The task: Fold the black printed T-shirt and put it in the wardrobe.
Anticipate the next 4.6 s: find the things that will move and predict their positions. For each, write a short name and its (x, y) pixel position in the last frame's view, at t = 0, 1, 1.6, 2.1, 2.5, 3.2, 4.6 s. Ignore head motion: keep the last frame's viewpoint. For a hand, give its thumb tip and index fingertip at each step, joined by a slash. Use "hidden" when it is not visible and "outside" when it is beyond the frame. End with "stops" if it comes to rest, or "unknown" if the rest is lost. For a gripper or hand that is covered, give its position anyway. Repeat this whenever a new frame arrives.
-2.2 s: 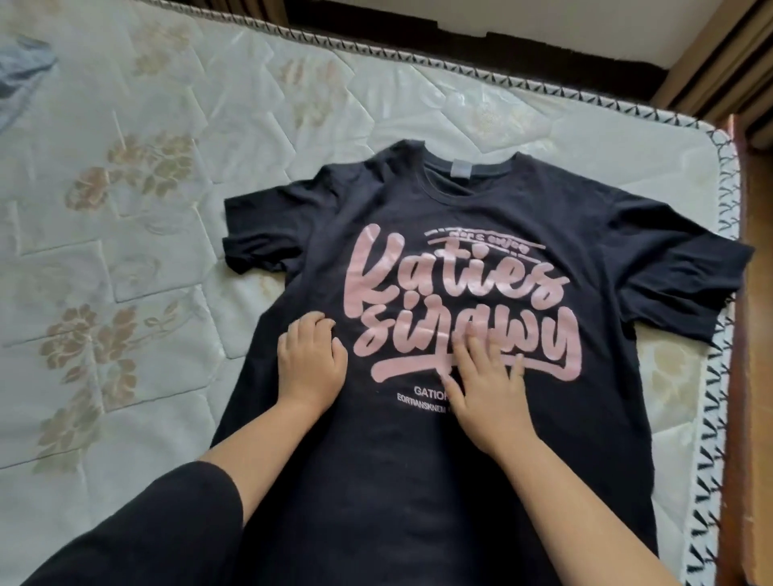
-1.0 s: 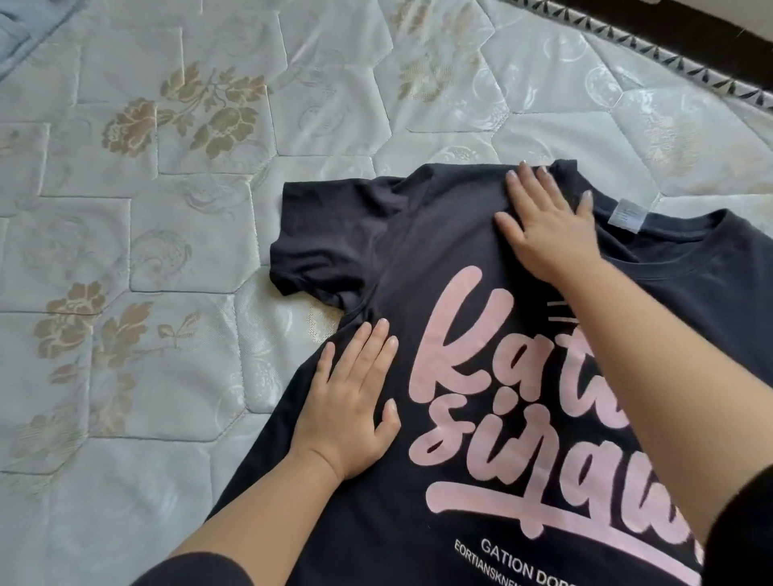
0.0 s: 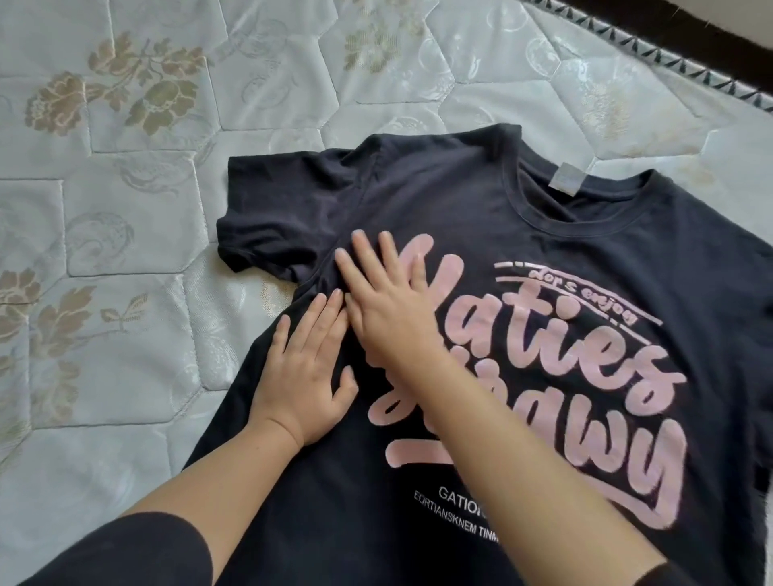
left hand: (345, 366)/(342, 307) (359, 347)/(338, 313) (530, 389)/(529, 334) stops
right hand: (351, 297)/(356, 267) (586, 428)/(611, 373) (554, 358)/(553, 325) (697, 250)/(726, 219) (529, 260)/(537, 214) (587, 237)/(601, 193) (658, 247)/(695, 212)

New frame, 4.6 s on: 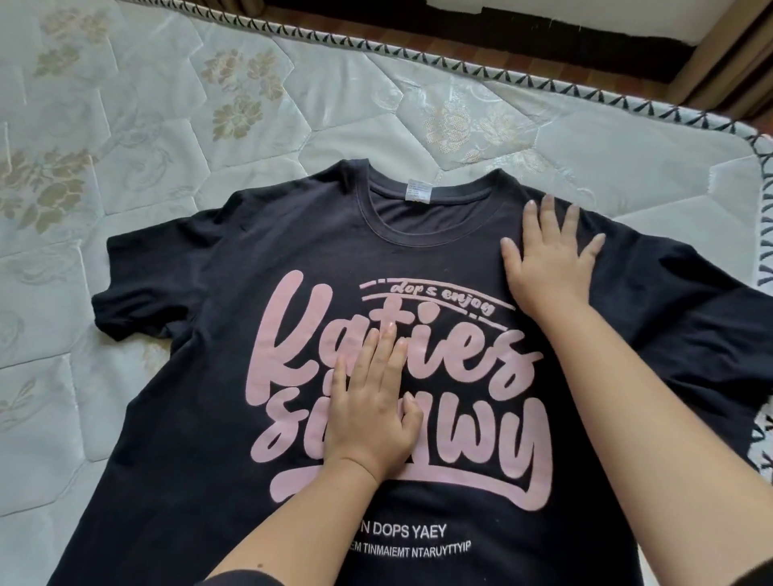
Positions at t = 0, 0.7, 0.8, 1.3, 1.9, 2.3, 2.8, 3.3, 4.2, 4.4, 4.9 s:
black T-shirt with pink print: (393, 459) (393, 459) (393, 459) (393, 459) (393, 459) (393, 459) (393, 459) (393, 459) (388, 434) (412, 442) (421, 449)
left hand: (406, 397)/(401, 337) (405, 393)/(401, 339) (404, 393)/(400, 339) (409, 395)/(401, 335) (410, 398)/(403, 332) (394, 390)/(372, 322) (220, 399)/(229, 345) (234, 398)/(234, 349) (234, 397)/(232, 345) (236, 397)/(233, 359) (233, 396)/(224, 360)
right hand: (506, 237)/(533, 199) (591, 277)/(616, 237) (592, 277)/(628, 243) (619, 334)/(645, 291) (452, 435)/(462, 390) (414, 522)/(443, 429) (284, 428)/(299, 363) (209, 326)/(241, 280) (259, 258)/(259, 252) (295, 294)/(299, 302) (356, 327)/(362, 322)

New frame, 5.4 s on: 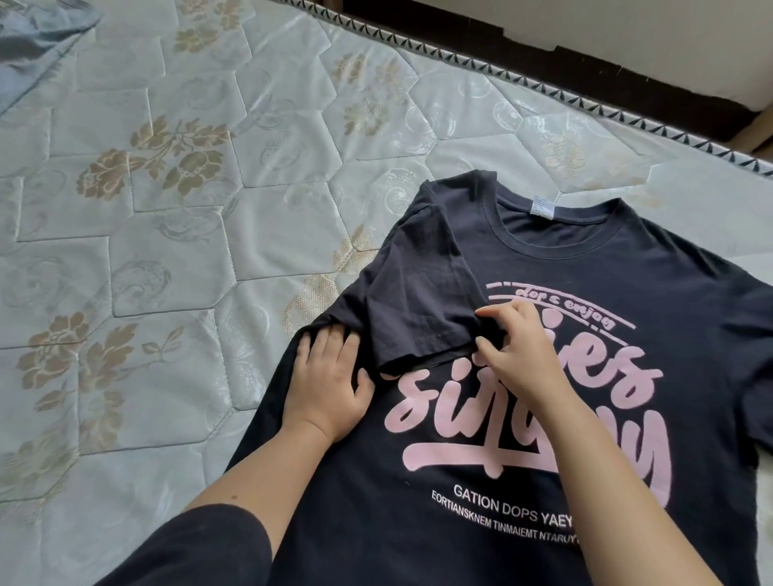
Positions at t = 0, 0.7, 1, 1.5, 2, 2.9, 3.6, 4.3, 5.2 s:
left hand: (360, 368)/(350, 335) (359, 369)/(349, 337) (360, 368)/(350, 335) (359, 367)/(349, 339) (360, 370)/(342, 350) (358, 370)/(339, 333) (402, 335)/(377, 284) (392, 336)/(372, 296) (402, 331)/(391, 285)
right hand: (480, 335)/(475, 310) (498, 333)/(486, 309) (517, 312)/(499, 299) (534, 320)/(514, 295) (439, 356)/(418, 321) (405, 393)/(398, 370) (448, 343)/(422, 339) (446, 246)/(448, 212) (518, 337)/(535, 297)

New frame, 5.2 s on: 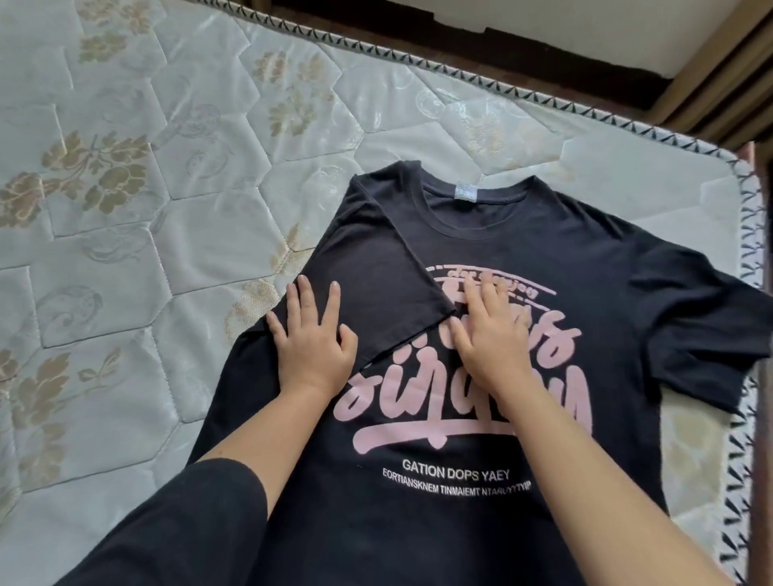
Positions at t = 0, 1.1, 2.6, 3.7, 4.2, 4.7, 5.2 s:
black T-shirt with pink print: (459, 429) (438, 399) (444, 409) stops
left hand: (343, 325)/(330, 281) (542, 371)/(539, 334) (470, 276)/(441, 291) (462, 314)/(448, 279) (456, 318)/(457, 287) stops
right hand: (452, 316)/(466, 276) (726, 339)/(772, 354) (540, 414)/(563, 363) (484, 334)/(472, 308) (537, 257)/(540, 222) (470, 323)/(465, 298) (551, 247)/(572, 213)

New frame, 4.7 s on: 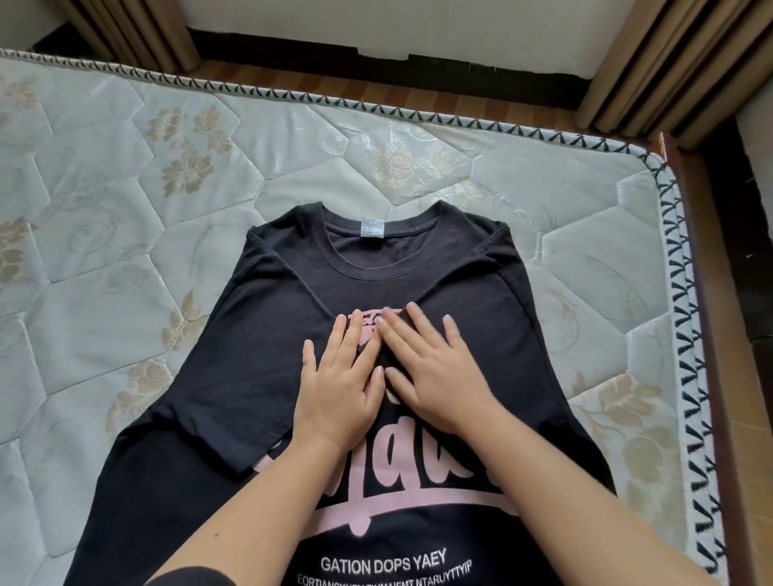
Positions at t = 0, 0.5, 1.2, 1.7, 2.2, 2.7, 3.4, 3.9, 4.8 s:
black T-shirt with pink print: (377, 477) (377, 477) (377, 477) (377, 477) (377, 477) (377, 477) (377, 477) (377, 477) (391, 496)
left hand: (375, 366)/(373, 327) (376, 366)/(375, 329) (375, 366)/(375, 327) (376, 366)/(375, 327) (370, 371)/(366, 327) (376, 368)/(375, 332) (378, 367)/(375, 326) (379, 384)/(373, 337) (174, 433)/(166, 428)
right hand: (391, 373)/(390, 341) (469, 274)/(486, 234) (473, 294)/(492, 254) (437, 403)/(447, 360) (368, 379)/(367, 354) (492, 304)/(503, 262) (493, 369)/(495, 318) (416, 452)/(410, 400) (344, 448)/(341, 414)

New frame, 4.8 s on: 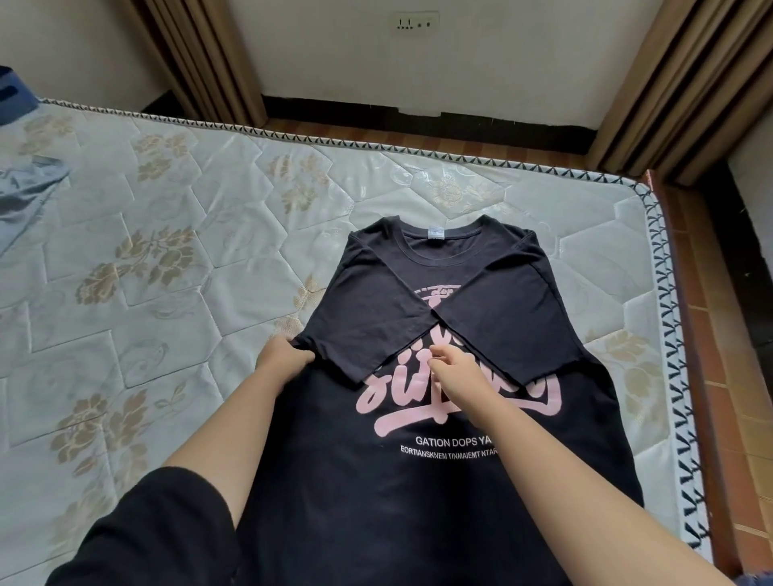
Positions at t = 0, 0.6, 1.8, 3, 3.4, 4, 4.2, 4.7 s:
black T-shirt with pink print: (457, 413) (500, 404) (498, 442) (504, 448) (504, 445) (502, 436) stops
left hand: (313, 358)/(307, 355) (485, 391)/(475, 359) outside/(473, 564) outside outside outside outside (474, 568)/outside
right hand: (433, 361)/(426, 347) (492, 360)/(480, 364) (502, 531)/(510, 531) outside outside/(518, 581) (506, 490)/(509, 493) (497, 471)/(512, 492) (494, 423)/(502, 433)

